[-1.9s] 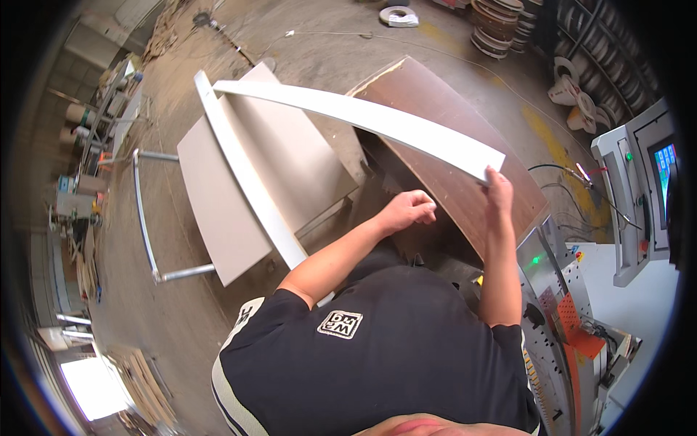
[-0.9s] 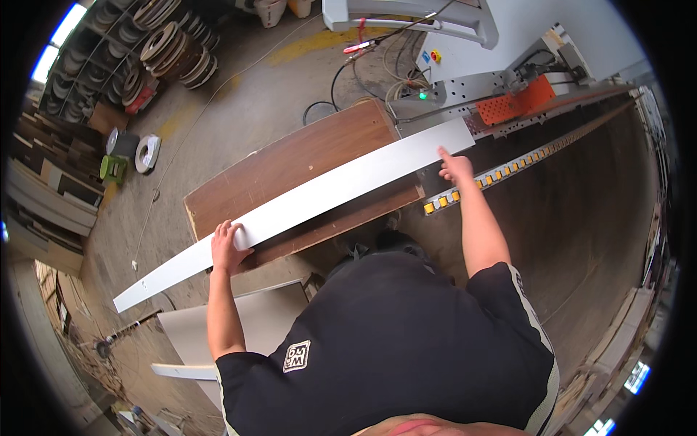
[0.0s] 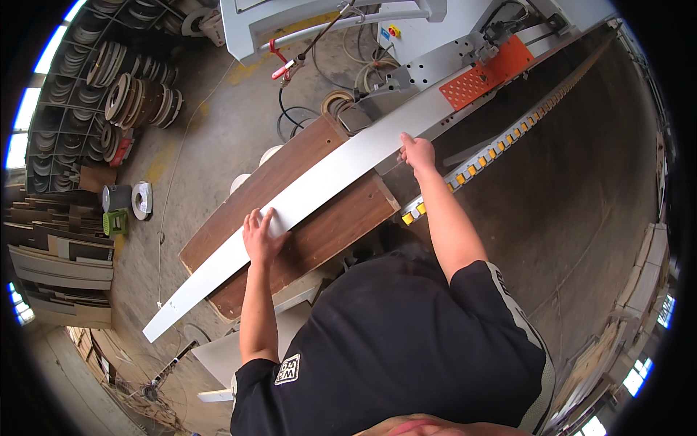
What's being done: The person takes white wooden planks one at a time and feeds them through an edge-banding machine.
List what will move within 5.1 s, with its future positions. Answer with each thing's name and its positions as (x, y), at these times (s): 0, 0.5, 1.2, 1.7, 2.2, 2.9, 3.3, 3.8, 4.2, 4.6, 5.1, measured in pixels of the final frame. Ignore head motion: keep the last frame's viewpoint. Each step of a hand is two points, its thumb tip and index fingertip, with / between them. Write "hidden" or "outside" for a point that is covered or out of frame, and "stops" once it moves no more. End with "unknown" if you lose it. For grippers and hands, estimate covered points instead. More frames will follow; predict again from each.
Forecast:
long white wooden plank: (305, 193) (318, 183) (310, 190) (315, 186) (326, 177) (327, 176) (311, 186) (329, 176) (346, 163) (369, 145) (389, 136)
left hand: (285, 236)/(271, 210) (320, 210)/(305, 183) (250, 252)/(261, 252) (257, 249)/(265, 250) stops
right hand: (401, 134)/(403, 150) (435, 111)/(436, 129) (356, 166)/(359, 179) (402, 132)/(405, 147) (338, 181)/(342, 195) (403, 130)/(405, 144) (330, 187)/(340, 200) (372, 154)/(377, 168) (402, 130)/(403, 145) (335, 180)/(340, 192) (347, 174)/(351, 188)

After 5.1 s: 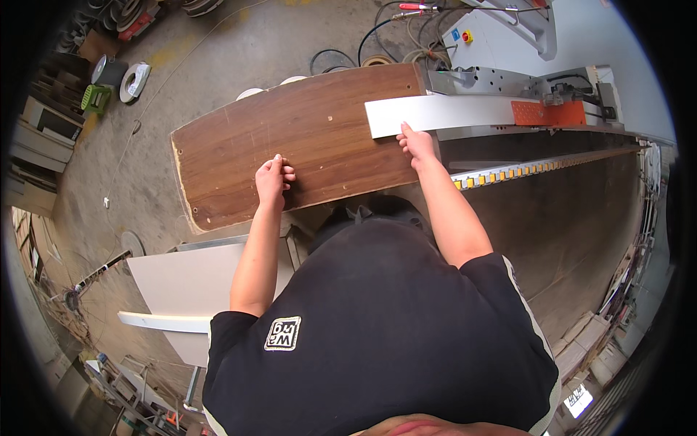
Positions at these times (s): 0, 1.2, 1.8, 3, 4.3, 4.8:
long white wooden plank: (457, 111) (492, 110) hidden hidden hidden hidden
long white wooden plank: (176, 323) (176, 323) (284, 354) (234, 238) (346, 138) (351, 123)
left hand: (279, 156)/(286, 162) (353, 277)/(356, 275) (356, 294)/(352, 313) (288, 228)/(264, 222) (335, 164)/(324, 121) (318, 156)/(319, 115)
right hand: (402, 124)/(399, 138) (473, 118)/(465, 120) (418, 219)/(423, 217) (436, 89)/(428, 89) (444, 130)/(441, 146) (460, 119)/(454, 132)

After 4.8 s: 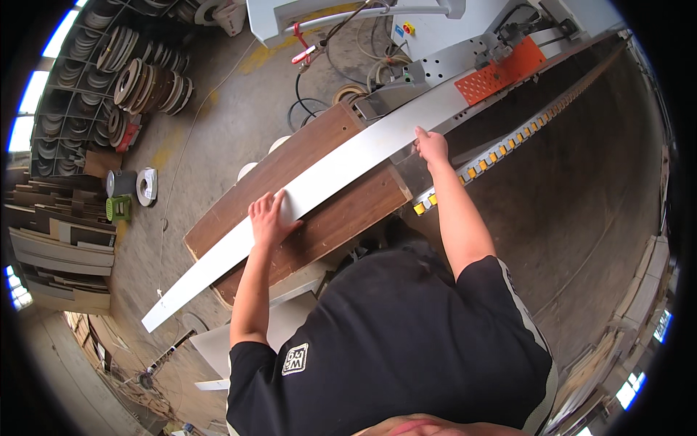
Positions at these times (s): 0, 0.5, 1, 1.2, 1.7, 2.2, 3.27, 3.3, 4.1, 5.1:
long white wooden plank: (300, 194) (318, 180) (331, 170) (326, 172) (321, 180) (329, 170) (290, 199) (294, 196) (352, 154) (361, 151)
left hand: (298, 224)/(282, 191) (304, 215)/(296, 188) (348, 185)/(340, 157) (350, 191)/(340, 178) (267, 235)/(278, 237) (270, 230)/(280, 231) (274, 227)/(285, 229) stops
right hand: (416, 128)/(417, 144) (432, 119)/(431, 134) (454, 105)/(453, 119) (410, 130)/(413, 146) (403, 136)/(407, 150) (397, 137)/(401, 152) (391, 137)/(396, 153) (384, 143)/(389, 159) (415, 122)/(418, 137) (404, 129)/(407, 144)

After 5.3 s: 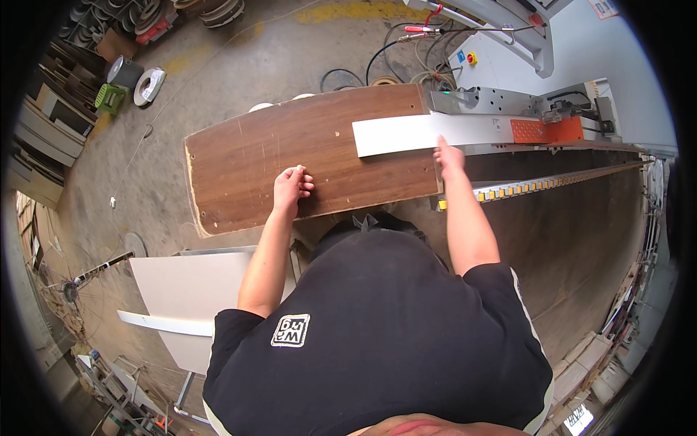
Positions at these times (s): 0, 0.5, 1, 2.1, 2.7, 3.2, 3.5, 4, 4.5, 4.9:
long white wooden plank: (452, 131) (465, 129) (481, 117) hidden hidden hidden hidden hidden hidden hidden
long white wooden plank: (176, 325) (176, 325) (176, 325) (253, 355) (203, 249) (244, 195) (307, 182) (357, 151) (364, 140) (371, 136)
left hand: (300, 166)/(305, 171) (302, 181)/(305, 181) (331, 279)/(333, 278) (312, 297)/(317, 284) (247, 223)/(233, 216) (235, 225)/(220, 199) (258, 219)/(254, 188) (336, 175)/(337, 142) (307, 175)/(303, 140) (312, 172)/(309, 139)
right hand: (439, 137)/(436, 148) (432, 136)/(430, 150) (471, 122)/(467, 131) (357, 282)/(363, 272) (352, 103)/(349, 104) (461, 88)/(455, 95) (464, 137)/(462, 157) (445, 143)/(440, 159) (454, 138)/(449, 152) (457, 138)/(452, 152)

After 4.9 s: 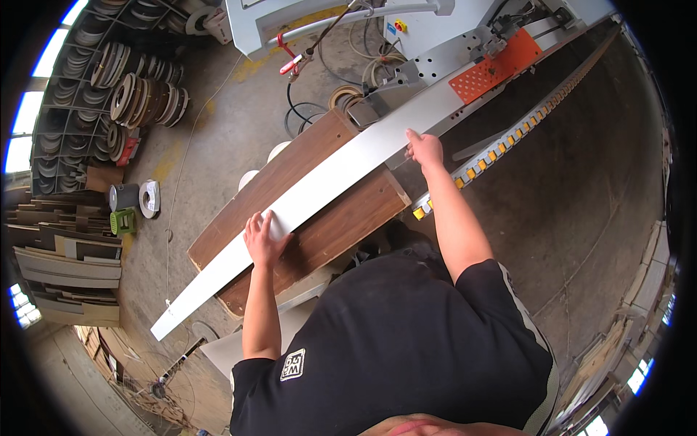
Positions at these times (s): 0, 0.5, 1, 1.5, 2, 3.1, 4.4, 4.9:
long white wooden plank: (302, 198) (312, 191) (320, 182) (311, 191) (279, 214) (290, 205) (371, 148) (379, 138)
left hand: (288, 237)/(270, 213) (299, 229)/(280, 205) (335, 199)/(321, 183) (266, 244)/(277, 247) (272, 238)/(282, 240) (303, 219)/(279, 205) (260, 256)/(252, 251) (289, 231)/(283, 226)
right hand: (407, 131)/(410, 148) (418, 124)/(421, 140) (440, 107)/(442, 124) (382, 151)/(385, 165) (421, 119)/(421, 134) (403, 126)/(409, 141) (401, 133)/(408, 149) (347, 174)/(354, 185)

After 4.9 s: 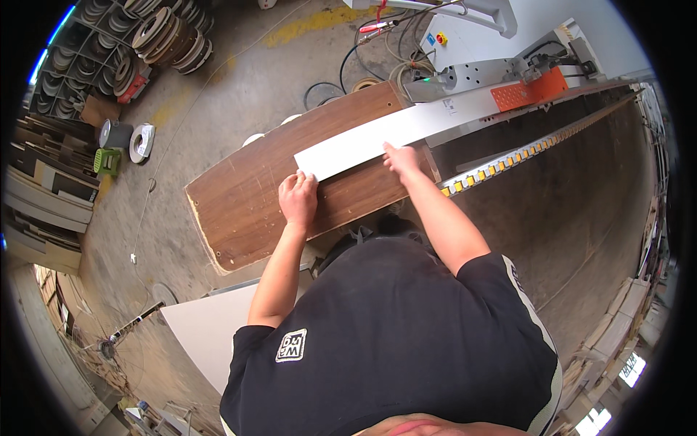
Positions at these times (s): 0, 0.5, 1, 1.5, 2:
long white wooden plank: (416, 122) (437, 117) (445, 111) (455, 107) hidden
left hand: (315, 183)/(311, 176) (343, 192)/(341, 191) (329, 183)/(330, 183) (377, 250)/(378, 249) (392, 334)/(389, 331)
right hand: (383, 144)/(385, 157) (398, 141)/(400, 154) (429, 121)/(429, 135) (461, 114)/(456, 126) (415, 250)/(412, 238)

